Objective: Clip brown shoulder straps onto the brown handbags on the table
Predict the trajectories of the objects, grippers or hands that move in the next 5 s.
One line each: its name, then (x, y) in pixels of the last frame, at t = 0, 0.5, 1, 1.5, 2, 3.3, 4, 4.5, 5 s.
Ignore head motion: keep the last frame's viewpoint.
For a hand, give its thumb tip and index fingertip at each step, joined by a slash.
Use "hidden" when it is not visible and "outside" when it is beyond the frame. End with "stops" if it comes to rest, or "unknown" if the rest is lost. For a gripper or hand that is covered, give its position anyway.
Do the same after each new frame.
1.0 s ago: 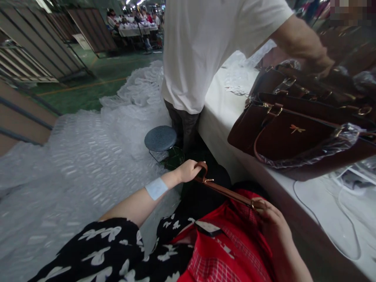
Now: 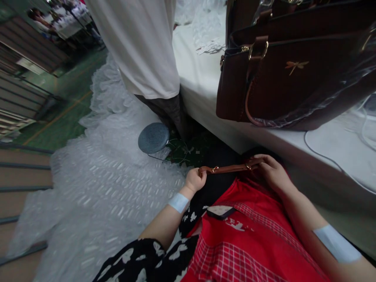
brown leather shoulder strap with gold clips: (230, 168) (223, 171) (230, 159) (236, 166) (227, 160) (217, 175) (230, 174) outside outside
right hand: (258, 162)/(253, 158) (237, 167)/(233, 168) (254, 144)/(255, 149) unknown

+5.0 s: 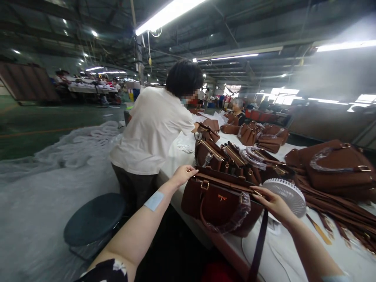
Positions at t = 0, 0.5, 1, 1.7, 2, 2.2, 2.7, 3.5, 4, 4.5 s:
brown leather shoulder strap with gold clips: (247, 190) (222, 180) (234, 193) (240, 195) (236, 192) (237, 195) (241, 195) (242, 195) (240, 197) (247, 197)
left hand: (200, 171)/(197, 174) (194, 168)/(195, 173) (186, 166)/(186, 168) (184, 175)/(186, 179) (188, 178)/(187, 181) (187, 179)/(187, 180) (185, 179)/(187, 181) (186, 182)/(186, 185) (186, 182)/(187, 185) (188, 180)/(188, 178)
right hand: (254, 197)/(251, 189) (218, 171)/(216, 169) (186, 174)/(187, 173) (187, 171)/(189, 174) (187, 173)/(188, 174) (187, 174)/(188, 176) (188, 175)/(191, 179) (187, 175)/(191, 180) (188, 178)/(192, 182) (206, 174)/(205, 175)

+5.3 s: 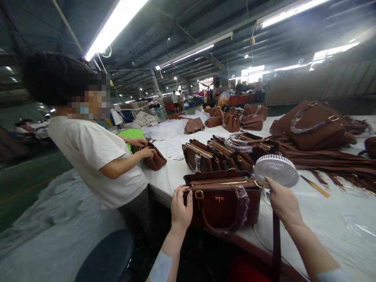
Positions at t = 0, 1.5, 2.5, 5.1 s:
brown leather shoulder strap with gold clips: (253, 183) (246, 171) (263, 198) (235, 242)
left hand: (189, 192)/(189, 188) (221, 179)/(213, 183) (192, 184)/(190, 180) (213, 248)/(214, 251)
right hand: (273, 189)/(265, 179) (263, 172)/(263, 177) (303, 210)/(303, 208) (215, 250)/(212, 250)

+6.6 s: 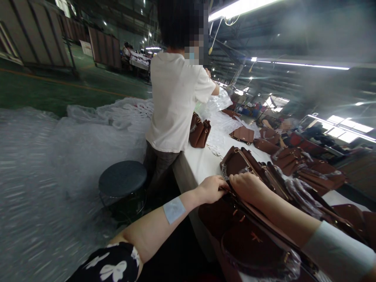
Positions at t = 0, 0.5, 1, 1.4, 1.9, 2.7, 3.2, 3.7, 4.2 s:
left hand: (226, 192)/(231, 191) (226, 189)/(226, 190) (229, 183)/(229, 185) (228, 176)/(228, 177) (220, 190)/(224, 189) (223, 185)/(225, 188) (221, 185)/(224, 189) (221, 186)/(219, 189) (232, 177)/(230, 184)
right hand: (236, 182)/(236, 185) (234, 185)/(230, 184) (235, 188)/(226, 183) (228, 186)/(226, 187) (232, 190)/(231, 194) (233, 190)/(233, 194) (229, 188)/(228, 192) (225, 185)/(224, 189) (237, 195)/(235, 193)

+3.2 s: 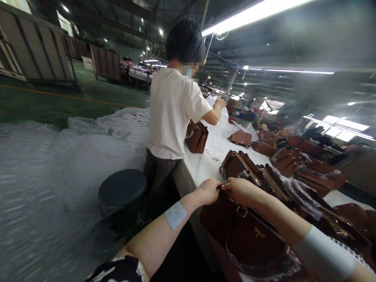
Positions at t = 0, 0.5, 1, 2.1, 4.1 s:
brown leather shoulder strap with gold clips: (258, 215) (263, 219) (261, 219) outside (194, 263)
left hand: (220, 189)/(223, 193) (220, 189)/(218, 193) (229, 180)/(228, 187) (234, 196)/(235, 199) (153, 202)/(155, 196)
right hand: (228, 191)/(227, 196) (223, 189)/(223, 193) (236, 197)/(233, 196) (234, 198)/(231, 201) outside

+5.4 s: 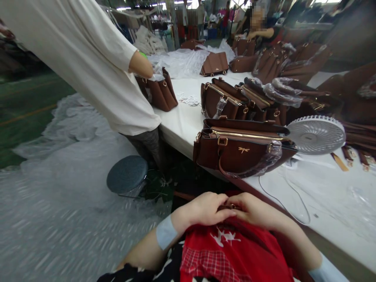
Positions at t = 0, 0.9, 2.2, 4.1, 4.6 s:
brown leather shoulder strap with gold clips: (185, 196) (183, 200) (211, 144) (187, 171) (190, 170)
left hand: (233, 212)/(230, 207) (229, 202)/(230, 208) (297, 133)/(284, 141) (290, 127)/(284, 135) (297, 137)/(286, 142)
right hand: (228, 214)/(227, 218) (236, 199)/(232, 204) (302, 140)/(290, 145) unknown

